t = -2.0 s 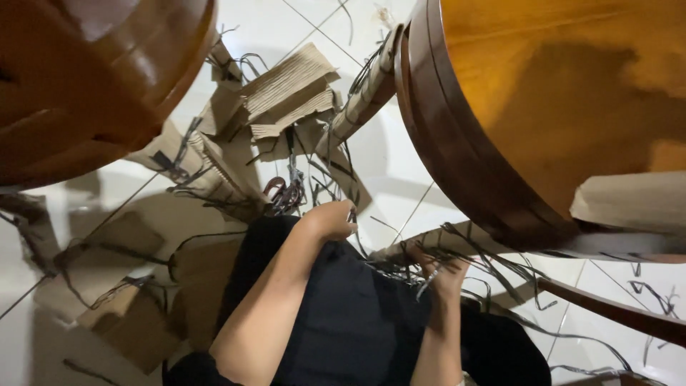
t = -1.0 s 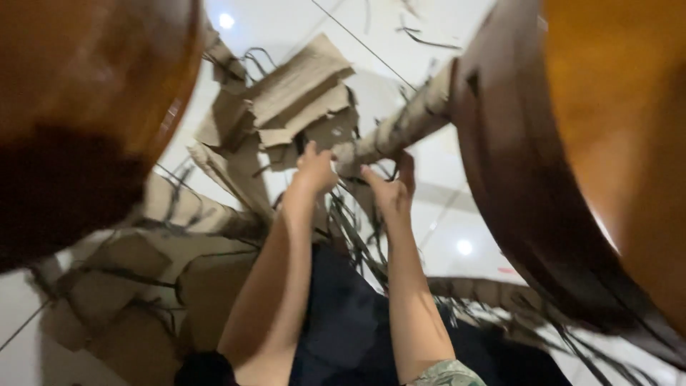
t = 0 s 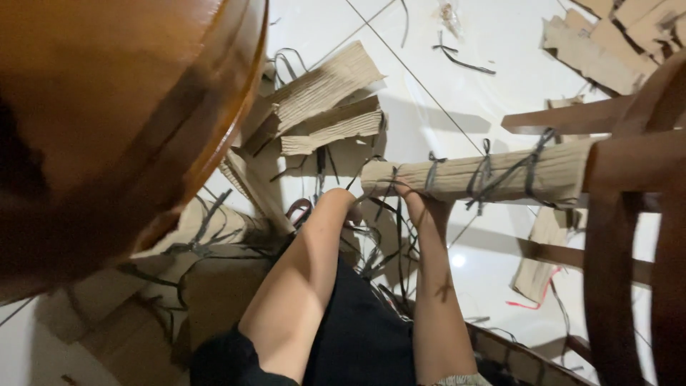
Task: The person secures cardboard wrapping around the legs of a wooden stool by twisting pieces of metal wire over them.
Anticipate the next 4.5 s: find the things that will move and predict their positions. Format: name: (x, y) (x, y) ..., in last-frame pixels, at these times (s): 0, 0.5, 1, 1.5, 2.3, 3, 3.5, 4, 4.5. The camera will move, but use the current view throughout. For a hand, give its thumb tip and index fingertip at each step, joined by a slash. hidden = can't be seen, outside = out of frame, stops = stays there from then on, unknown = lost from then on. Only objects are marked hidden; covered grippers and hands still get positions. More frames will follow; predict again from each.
round wooden stool with backrest: (627, 204) (626, 209) (653, 231) (607, 168) (560, 161) stops
wide corrugated cardboard strip: (322, 88) (322, 88) (322, 88) (322, 88) (322, 88) (352, 151) (355, 167) (370, 157) (357, 170)
short folded cardboard piece: (332, 129) (332, 129) (325, 135) (338, 153) (363, 209) (370, 203) (383, 206) (342, 217) (346, 262)
left hand: (353, 224)/(345, 219) (339, 186)/(334, 186) (354, 176)/(361, 165) (349, 166)/(343, 156) (325, 156)/(300, 142) (351, 222)/(336, 220) (364, 200)/(336, 208) (337, 183)/(322, 177) (314, 219)/(313, 225)
right hand: (388, 179)/(432, 169) (378, 189)/(423, 175) (398, 183)/(441, 174) (393, 170)/(440, 160) (400, 208)/(415, 210) (349, 222)/(355, 222) (356, 243)/(382, 217) (346, 208)/(372, 194) (381, 213)/(393, 205)

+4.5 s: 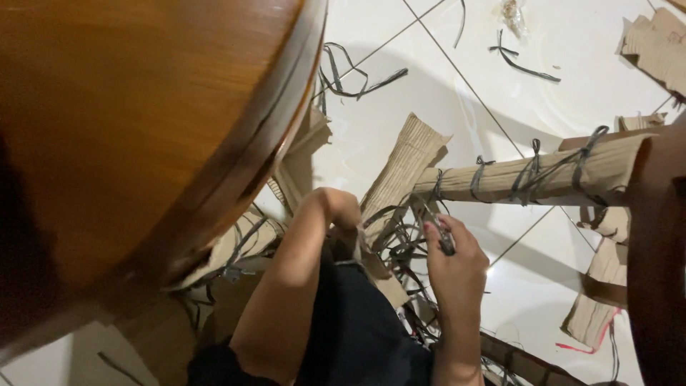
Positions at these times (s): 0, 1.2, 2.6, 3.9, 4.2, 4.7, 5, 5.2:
wide corrugated cardboard strip: (399, 177) (407, 143) (401, 248) (420, 229) (459, 249) (498, 346) (476, 351) (516, 352)
short folded cardboard piece: (377, 273) (472, 342) stops
left hand: (348, 224)/(346, 228) (381, 177)/(381, 160) (356, 163)/(362, 143) (433, 281)/(420, 261) outside/(493, 369) outside outside/(533, 328) (537, 381)/(543, 349)
right hand: (422, 227)/(434, 219) (396, 202)/(424, 182) (429, 236)/(407, 214) (419, 294)/(420, 285) (478, 359)/(482, 344) outside/(541, 371) (535, 385)/(580, 356) (522, 363)/(530, 347)

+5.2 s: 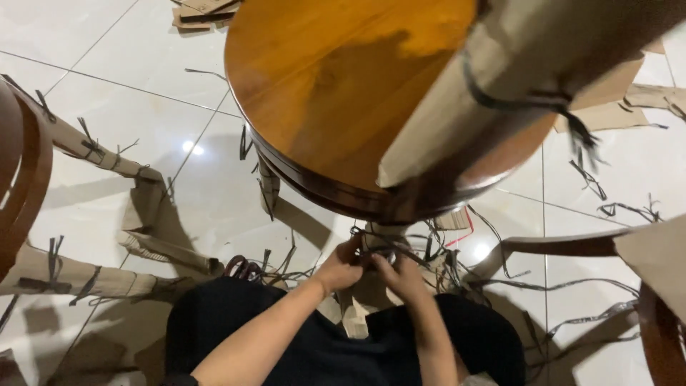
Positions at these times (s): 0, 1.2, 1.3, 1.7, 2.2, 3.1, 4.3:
round wooden stool with backrest: (386, 96) (369, 78) (363, 80) (296, 106) (283, 112) (301, 107) (251, 137)
left hand: (378, 261)/(375, 240) (329, 240)/(309, 215) (356, 257)/(347, 233) (373, 249)/(387, 242) (369, 249)/(364, 233) (310, 231)/(277, 215) (347, 282)/(337, 287)
right hand: (369, 259)/(383, 248) (350, 223)/(357, 203) (395, 210)/(402, 198) (406, 176)/(422, 158) (401, 195)/(415, 187) (361, 242)/(375, 232) (397, 234)/(409, 228)

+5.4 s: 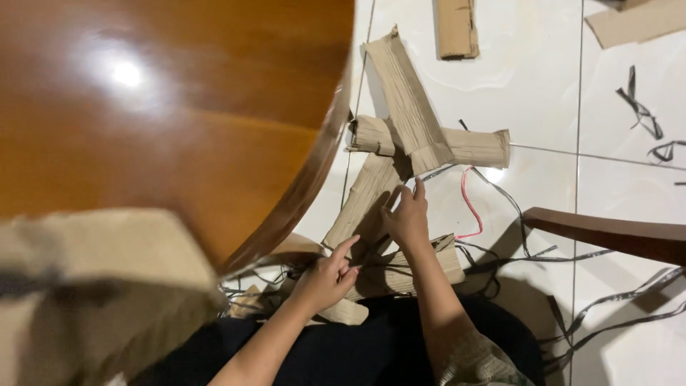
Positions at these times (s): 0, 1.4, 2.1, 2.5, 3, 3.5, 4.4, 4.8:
short folded cardboard piece: (341, 309) (341, 309) (341, 309) (341, 309) (341, 309) (341, 309) (297, 295) (303, 311)
long creased cardboard strip: (407, 102) (361, 295) (335, 229) (314, 231) (223, 265) stops
left hand: (354, 275)/(358, 242) (346, 326)/(368, 318) (284, 280)/(279, 272) (266, 275)/(255, 281) (258, 282)/(228, 281) outside (337, 328)/(338, 290) (328, 338)/(331, 324)
right hand: (385, 212)/(403, 190) (393, 317)/(362, 257) (318, 243)/(327, 244) (316, 238)/(324, 234) (345, 244)/(346, 215) (366, 273)/(366, 265) (361, 307)/(361, 304) (356, 239)/(357, 230)

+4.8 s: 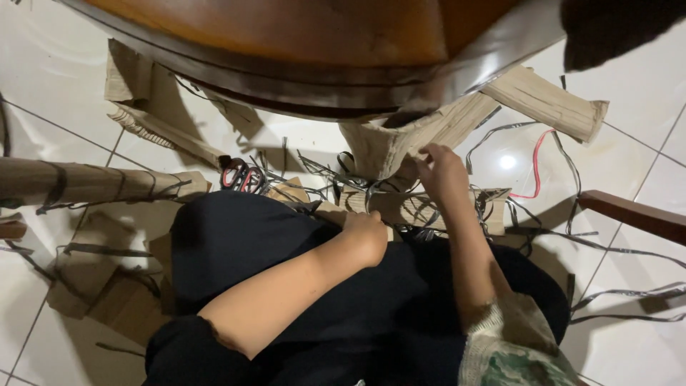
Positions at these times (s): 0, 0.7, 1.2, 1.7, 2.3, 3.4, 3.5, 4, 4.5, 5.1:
short folded cardboard piece: (348, 218) (391, 226) (391, 226) (391, 226) (391, 226) (391, 226) (391, 226) (391, 226) (382, 229) (399, 206)
dark wire tie: (397, 182) (448, 161) (478, 199) (436, 190) (463, 196) (492, 182) (525, 169) (442, 174) (444, 163) hidden
left hand: (370, 249)/(372, 238) (358, 211)/(331, 195) (405, 251)/(410, 230) (401, 241)/(405, 224) (438, 247)/(458, 229) (433, 220)/(445, 202) (414, 226)/(423, 217) (357, 210)/(362, 192) (377, 232)/(375, 223) (376, 207)/(385, 192)
right hand: (417, 166)/(419, 157) (480, 147)/(486, 161) (515, 203)/(518, 198) (470, 216)/(478, 210) (470, 195)/(476, 196) (525, 176)/(513, 190) (547, 163)/(530, 178) (466, 174)/(455, 189) (451, 174)/(441, 174) (420, 207)/(423, 209)

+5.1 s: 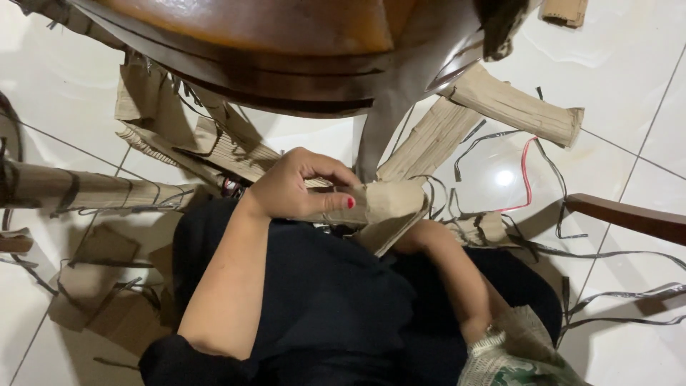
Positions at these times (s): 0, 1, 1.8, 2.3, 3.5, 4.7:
short folded cardboard piece: (388, 209) (373, 239) (349, 259) stops
long creased cardboard strip: (241, 155) (241, 155) (263, 155) (340, 191) (336, 196) (371, 168)
left hand: (359, 202)/(367, 188) (392, 260)/(394, 259) (365, 276)/(383, 257) (336, 158)/(318, 174) (345, 213)/(358, 146) (388, 192)/(374, 133)
right hand: (411, 213)/(414, 215) (348, 204)/(365, 214) (349, 204)/(345, 202) (394, 220)/(394, 225) (377, 221)/(379, 207) (380, 237)/(390, 225)

